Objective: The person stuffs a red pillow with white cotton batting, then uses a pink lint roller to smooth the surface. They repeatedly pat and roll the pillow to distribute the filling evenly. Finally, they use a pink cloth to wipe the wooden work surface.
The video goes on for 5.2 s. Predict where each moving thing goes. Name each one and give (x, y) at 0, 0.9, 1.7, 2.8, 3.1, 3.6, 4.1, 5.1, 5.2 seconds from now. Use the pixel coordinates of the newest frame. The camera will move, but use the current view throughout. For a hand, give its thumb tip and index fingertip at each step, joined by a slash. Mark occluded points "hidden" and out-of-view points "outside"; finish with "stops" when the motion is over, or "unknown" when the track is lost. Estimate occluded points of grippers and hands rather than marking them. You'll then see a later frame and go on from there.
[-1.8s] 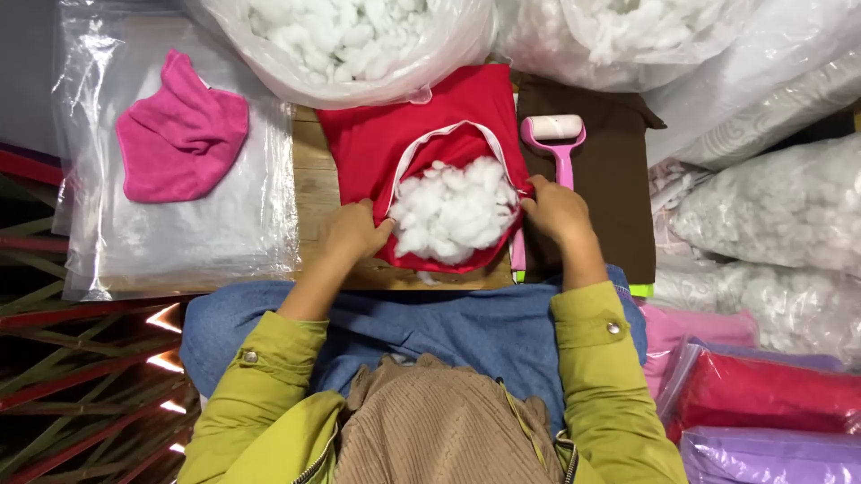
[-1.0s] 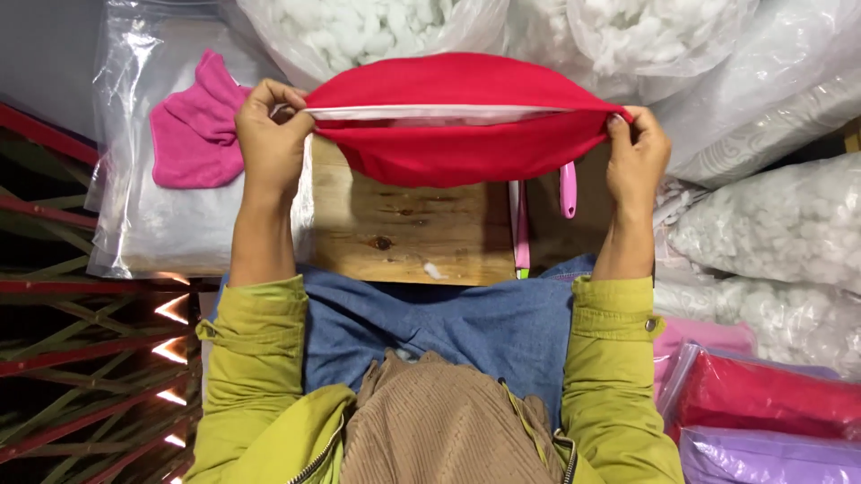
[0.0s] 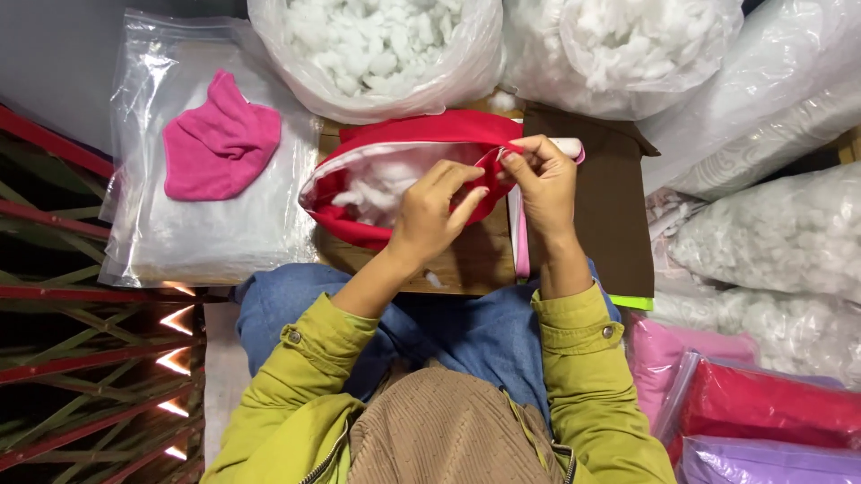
red pillow: (414, 177) (407, 181) (446, 151) (430, 182) (436, 200) (434, 212) (432, 216) (464, 186) (472, 182)
left hand: (483, 191)/(485, 174) (457, 187)/(456, 190) (313, 155)/(311, 155) (395, 174)/(369, 137) (413, 240)/(404, 208) (428, 215)/(415, 185) (429, 203)/(415, 165) (420, 190)/(386, 132) (419, 208)/(372, 126)
right hand: (504, 155)/(508, 147) (509, 155)/(506, 156) (598, 133)/(600, 134) (467, 157)/(479, 119) (432, 222)/(439, 193) (444, 204)/(459, 172) (444, 186)/(448, 183) (551, 174)/(563, 160) (576, 173)/(579, 160)

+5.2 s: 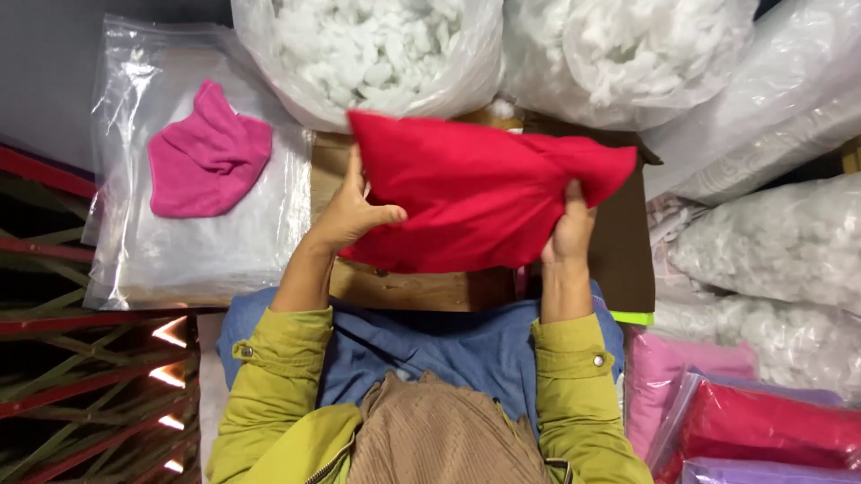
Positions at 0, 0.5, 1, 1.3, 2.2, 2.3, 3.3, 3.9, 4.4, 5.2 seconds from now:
red pillow: (468, 194) (476, 206) (468, 204) (445, 208) (425, 203) (418, 206) (420, 215) (430, 204) (428, 203) (455, 226)
left hand: (415, 222)/(367, 137) (447, 216)/(444, 190) (418, 216)/(421, 201) (390, 171)/(390, 156) (409, 234)/(395, 202) (422, 230)/(406, 192) (411, 201)/(404, 172) (427, 254)/(424, 226) (433, 290)/(431, 242) (435, 249)/(420, 165)
right hand: (573, 183)/(575, 170) (444, 232)/(486, 162) (473, 212)/(509, 169) (504, 205)/(532, 173) (458, 223)/(474, 197) (443, 224)/(458, 191) (436, 197)/(442, 169) (445, 248)/(445, 222) (465, 248)/(460, 242) (568, 220)/(542, 188)

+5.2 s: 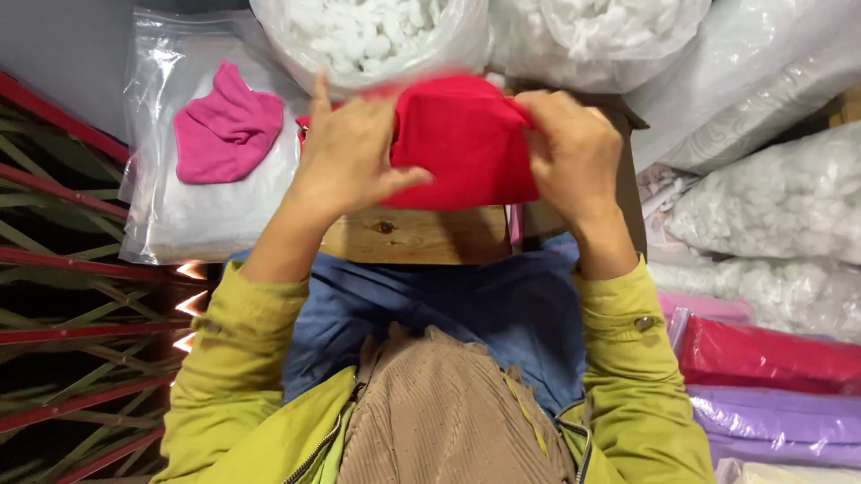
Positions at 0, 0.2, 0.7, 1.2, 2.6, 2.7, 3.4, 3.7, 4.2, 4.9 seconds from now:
red pillow: (441, 145) (452, 154) (422, 173) (416, 183) (426, 181) (428, 196) (425, 189) (425, 189) (423, 194) (425, 180)
left hand: (425, 174)/(408, 92) (398, 103)/(378, 88) (386, 259)/(383, 236) (403, 190)/(384, 163) (408, 181)/(391, 152) (405, 186)/(386, 161) (418, 203)/(411, 174) (418, 167)/(407, 137) (394, 151)/(377, 127) (407, 211)/(392, 180)
right hand: (541, 131)/(515, 98) (536, 96)/(523, 82) (473, 257)/(465, 240) (449, 189)/(458, 163) (438, 172)/(445, 141) (446, 179)/(451, 151) (449, 198)/(450, 168) (430, 166)/(430, 134) (455, 147)/(466, 118) (452, 211)/(457, 180)

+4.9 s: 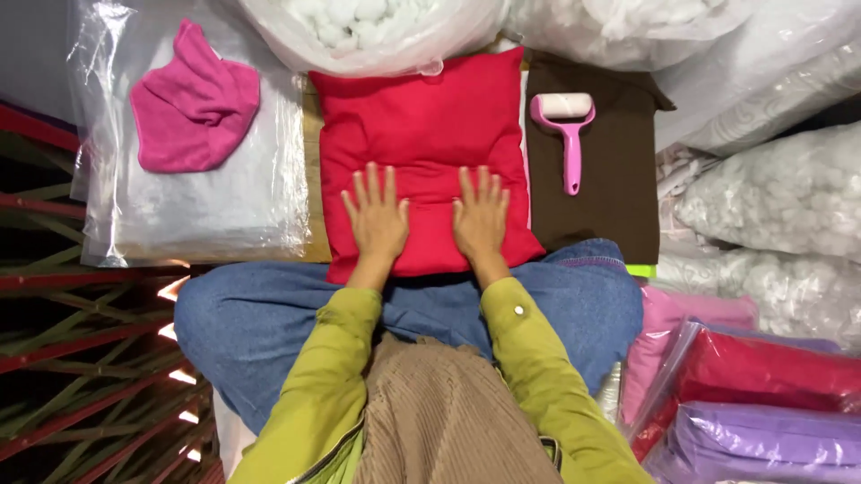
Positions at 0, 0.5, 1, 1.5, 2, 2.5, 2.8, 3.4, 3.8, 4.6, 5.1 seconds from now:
red pillow: (425, 168) (423, 169) (421, 184) (427, 159) (422, 164) (423, 163) (411, 167) (423, 174) (417, 181) (420, 155) (408, 160)
pink lint roller: (566, 129) (566, 129) (566, 129) (566, 129) (567, 118) (536, 198) (540, 160) (474, 94) (470, 93) (492, 199) (548, 202)
left hand: (405, 202)/(389, 168) (410, 179)/(386, 144) (428, 158)/(408, 121) (418, 169)/(401, 131) (423, 193)/(406, 163) (405, 182)/(382, 150) (413, 191)/(393, 156) (404, 144)/(389, 110) (417, 146)/(404, 111) (402, 198)/(385, 165) (375, 202)/(348, 173)
right hand: (455, 202)/(461, 168) (459, 175)/(475, 141) (432, 138)/(447, 99) (448, 157)/(461, 120) (571, 151)/(588, 141) (558, 213)/(553, 191) (554, 177)/(554, 156) (507, 122)/(505, 101) (497, 128)/(496, 104) (520, 208)/(514, 189) (574, 210)/(569, 194)

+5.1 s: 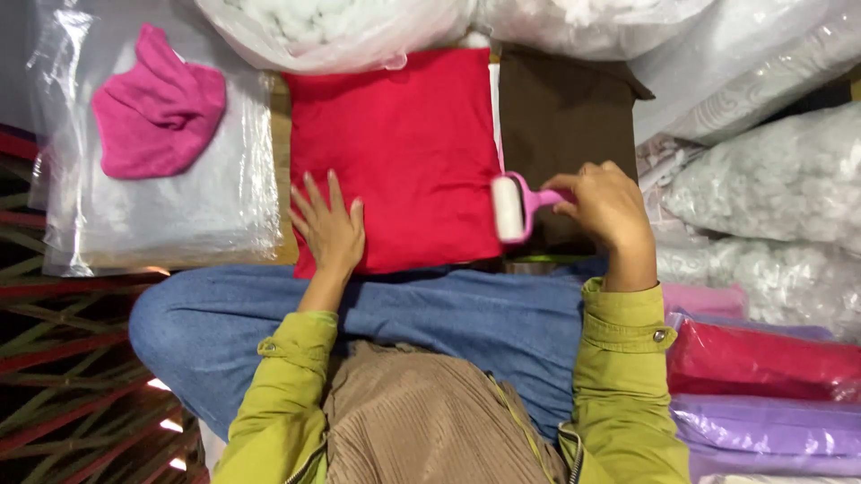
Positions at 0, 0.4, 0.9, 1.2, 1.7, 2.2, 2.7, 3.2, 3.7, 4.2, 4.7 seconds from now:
red pillow: (393, 161) (396, 167) (404, 174) (408, 172) (405, 175) (409, 171) (403, 165) (402, 165) (405, 166) (406, 173) (407, 176)
pink lint roller: (526, 203) (515, 186) (445, 158) (523, 114) (458, 92) (524, 144) (502, 196) (442, 212) (493, 150) (504, 101) (460, 91)
left hand: (361, 203)/(333, 174) (361, 193)/(332, 161) (385, 164)/(364, 126) (357, 147)/(330, 114) (393, 127)/(376, 95) (366, 173)/(337, 146) (377, 203)/(348, 168) (395, 191)/(370, 156) (361, 159)/(336, 125) (345, 133)/(317, 105) (389, 124)/(370, 91)
right hand: (558, 210)/(553, 194) (547, 198)/(543, 178) (482, 172)/(477, 149) (557, 135)/(556, 107) (493, 120)/(490, 91) (555, 159)/(552, 137) (538, 208)/(533, 185) (483, 213)/(471, 197) (520, 158)/(520, 138) (540, 123)/(538, 96) (492, 121)/(493, 92)

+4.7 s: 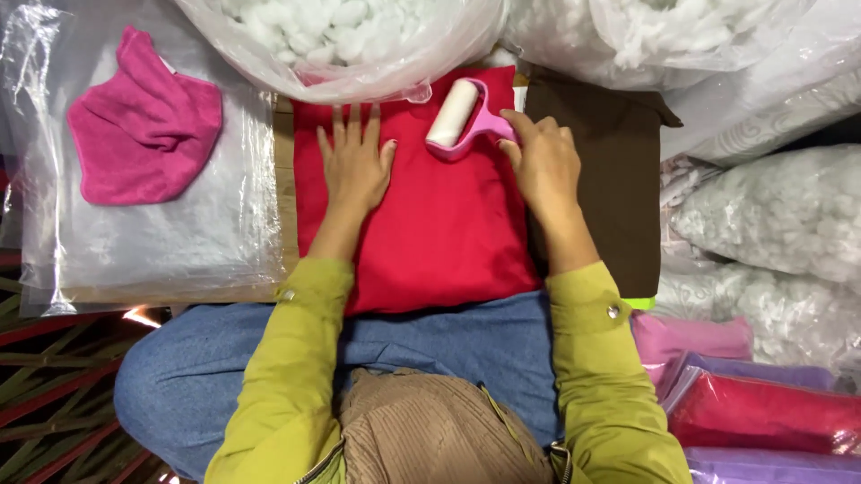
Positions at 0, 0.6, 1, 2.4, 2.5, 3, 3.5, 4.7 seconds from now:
red pillow: (412, 196) (412, 178) (397, 181) (411, 183) (418, 187) (410, 186) (403, 181) (415, 182)
pink lint roller: (474, 120) (537, 161) (502, 219) (497, 127) (518, 117) (456, 120) (489, 183) (519, 134)
left hand: (395, 143)/(375, 107) (363, 190)/(327, 162) (362, 218)/(328, 185) (361, 136)/(334, 101) (348, 134)/(319, 104) (389, 131)/(363, 107) (361, 200)/(334, 168) (343, 151)/(309, 118)
right hand: (504, 149)/(506, 119) (557, 191)/(557, 166) (542, 232)/(534, 207) (536, 148)/(530, 121) (555, 142)/(551, 111) (491, 149)/(488, 116) (525, 198)/(517, 176) (560, 152)/(551, 127)

